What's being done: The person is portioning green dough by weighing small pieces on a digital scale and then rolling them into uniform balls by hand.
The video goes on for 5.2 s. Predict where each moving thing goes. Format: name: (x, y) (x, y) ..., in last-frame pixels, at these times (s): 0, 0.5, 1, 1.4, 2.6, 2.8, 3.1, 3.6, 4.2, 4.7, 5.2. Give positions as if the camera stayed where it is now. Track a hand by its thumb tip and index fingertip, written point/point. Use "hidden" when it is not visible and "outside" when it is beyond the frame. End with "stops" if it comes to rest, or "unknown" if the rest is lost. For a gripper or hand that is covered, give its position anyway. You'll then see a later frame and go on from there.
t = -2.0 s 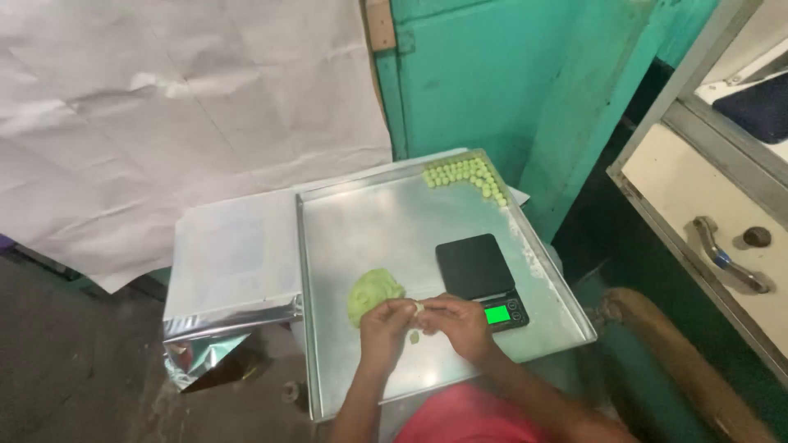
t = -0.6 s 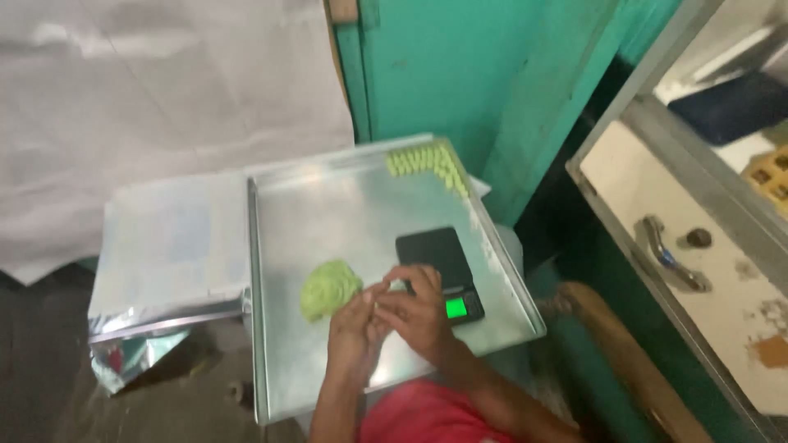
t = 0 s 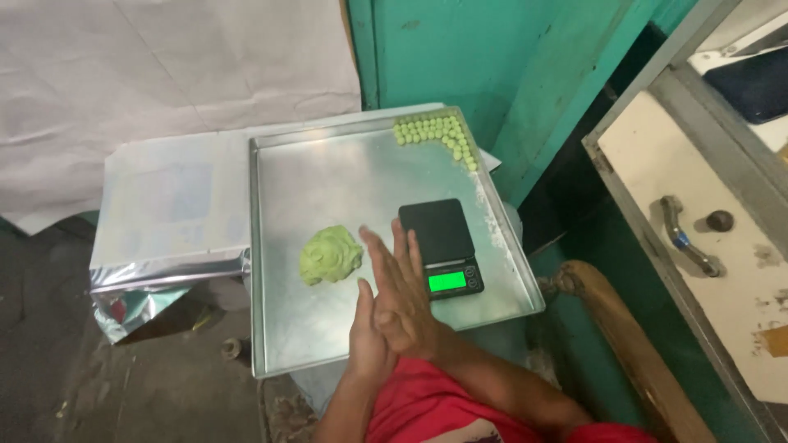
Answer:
small green dough ball: hidden (388, 297) (371, 291) (377, 284) (377, 282) (379, 283) (377, 288) (379, 289) (380, 287) hidden hidden
left hand: (368, 284)/(396, 260) (362, 263)/(397, 256) (335, 276)/(369, 252) (376, 289)/(371, 280) (376, 287)/(374, 277) (375, 289)/(373, 279) (372, 289)/(380, 286) (372, 283)/(384, 289) (376, 292)/(376, 283) (378, 290)/(382, 283) (381, 290)/(384, 276)
right hand: (381, 298)/(372, 237) (378, 285)/(379, 208) (370, 299)/(368, 287) (379, 299)/(381, 280) (383, 291)/(382, 274) (383, 291)/(383, 275) (381, 296)/(381, 285) (379, 293)/(378, 285) (384, 295)/(384, 283) (376, 300)/(376, 280) (372, 305)/(369, 291)

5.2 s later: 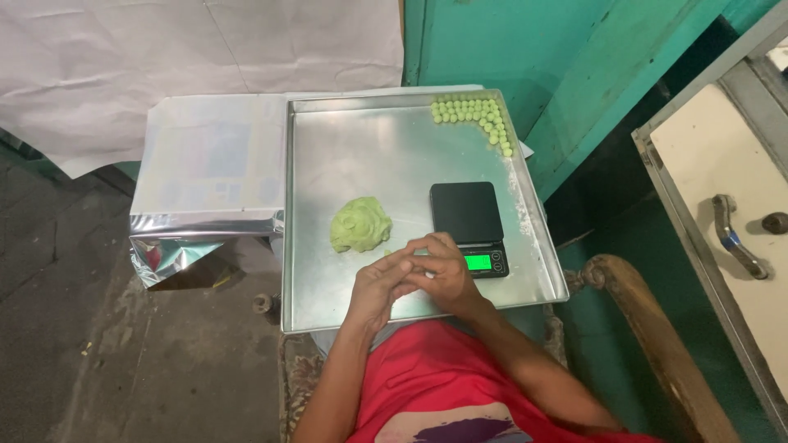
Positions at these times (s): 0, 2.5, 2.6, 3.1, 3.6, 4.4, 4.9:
small green dough ball: hidden hidden hidden (388, 273) (466, 183) (512, 134) (499, 145)
left hand: (410, 263)/(413, 250) (372, 244)/(414, 215) (397, 259)/(422, 238) (360, 251)/(396, 239) (384, 264)/(380, 248) (387, 277)/(384, 253) (387, 280)/(387, 271)
right hand: (400, 276)/(399, 262) (380, 341)/(361, 292) (381, 298)/(380, 245) (395, 284)/(394, 256) (465, 193)/(471, 183) (514, 136)/(515, 125) (497, 149)/(499, 141)

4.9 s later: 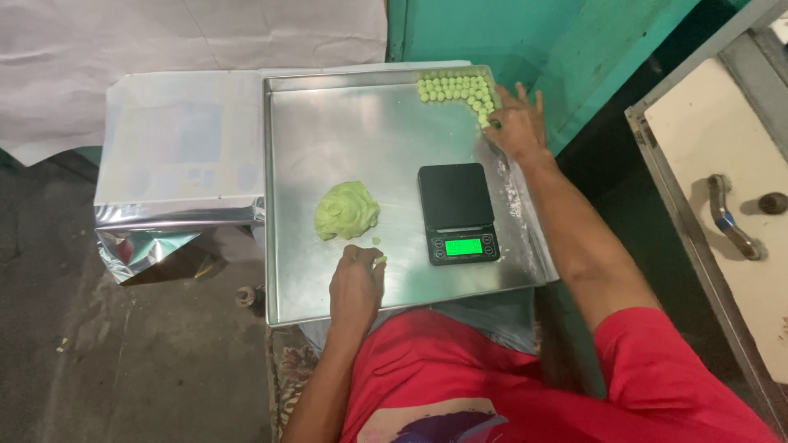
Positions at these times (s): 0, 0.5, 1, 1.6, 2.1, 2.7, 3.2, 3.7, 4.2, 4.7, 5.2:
small green dough ball: hidden hidden hidden (381, 216) (387, 223) (389, 234) (384, 231) (382, 232) (375, 235) (379, 231) (382, 231)
left hand: (380, 268)/(379, 258) (368, 245)/(365, 237) (359, 220)/(352, 202) (360, 223)/(354, 203) (382, 233)/(385, 213) (388, 240)/(385, 222) (379, 235)/(377, 227) (375, 230)/(386, 233) (379, 237)/(374, 223) (374, 232)/(384, 228) (380, 235)/(384, 221)
right hand: (488, 129)/(491, 121) (471, 116)/(479, 102) (370, 217)/(375, 200) (377, 226)/(383, 213) (389, 229)/(389, 217) (395, 231)/(394, 221) (389, 237)/(386, 228) (384, 238)/(385, 228) (381, 242)/(376, 231) (387, 237)/(385, 225) (388, 232)/(385, 227)

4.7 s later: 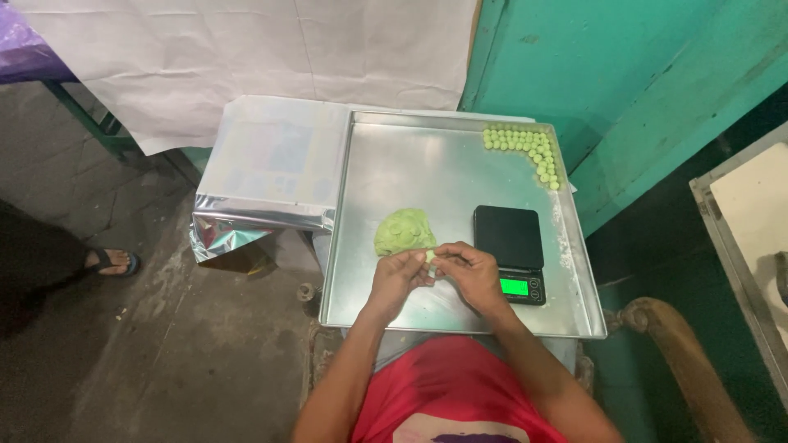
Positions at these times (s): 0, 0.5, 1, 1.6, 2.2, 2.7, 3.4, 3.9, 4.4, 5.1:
small green dough ball: (430, 256) (433, 255) (444, 267) (430, 255) (433, 258) (436, 263) hidden hidden hidden hidden
left hand: (425, 256)/(434, 254) (431, 258)/(436, 247) (441, 273)/(443, 255) (431, 261)/(427, 250) (437, 264)/(438, 250) (442, 268)/(442, 246) (429, 263)/(432, 237) (424, 259)/(430, 242) (426, 260)/(432, 244) (446, 260)/(447, 240)
right hand: (436, 262)/(436, 251) (439, 258)/(437, 252) (450, 267)/(445, 269) (438, 258)/(433, 255) (440, 257)/(434, 261) (438, 256)/(430, 264) (442, 255)/(439, 253) (447, 250)/(440, 246) (445, 252)/(436, 243) (461, 257)/(456, 260)

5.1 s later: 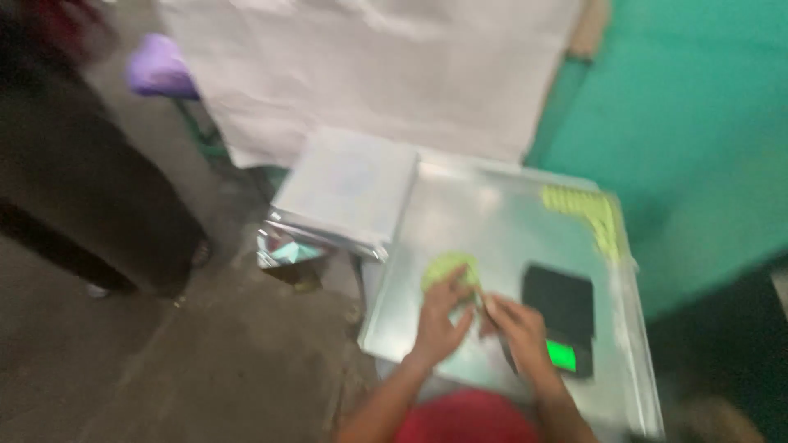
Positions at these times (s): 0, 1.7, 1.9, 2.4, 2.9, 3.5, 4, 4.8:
small green dough ball: hidden hidden (448, 319) (476, 297) (581, 247) (579, 246) hidden hidden
left hand: (472, 310)/(476, 290) (451, 301)/(464, 287) (430, 292)/(461, 291) (420, 286)/(438, 278) (435, 314)/(441, 299) (430, 309)/(434, 295) (443, 306)/(422, 268) (439, 303)/(420, 268)
right hand: (487, 309)/(481, 312) (452, 305)/(467, 261) (469, 297)/(480, 260) (476, 304)/(478, 289) (582, 251)/(587, 242) (570, 246)/(577, 240) (434, 290)/(438, 274) (444, 283)/(449, 277)

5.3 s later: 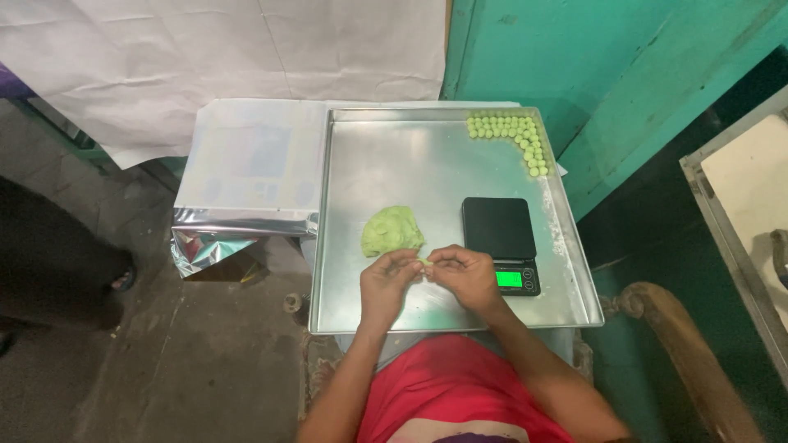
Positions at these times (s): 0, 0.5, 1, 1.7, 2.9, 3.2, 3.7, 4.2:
left hand: (421, 265)/(416, 253) (417, 265)/(423, 256) (426, 273)/(424, 257) (431, 280)/(434, 262) (424, 275)/(428, 266) (424, 275)/(422, 267) (427, 278)/(430, 264) (419, 270)/(422, 263)
right hand: (425, 271)/(428, 255) (423, 273)/(428, 247) (430, 264)/(430, 261) (438, 271)/(435, 273) (426, 271)/(424, 261) (431, 269)/(430, 265) (432, 269)/(430, 271) (428, 272)/(426, 267)

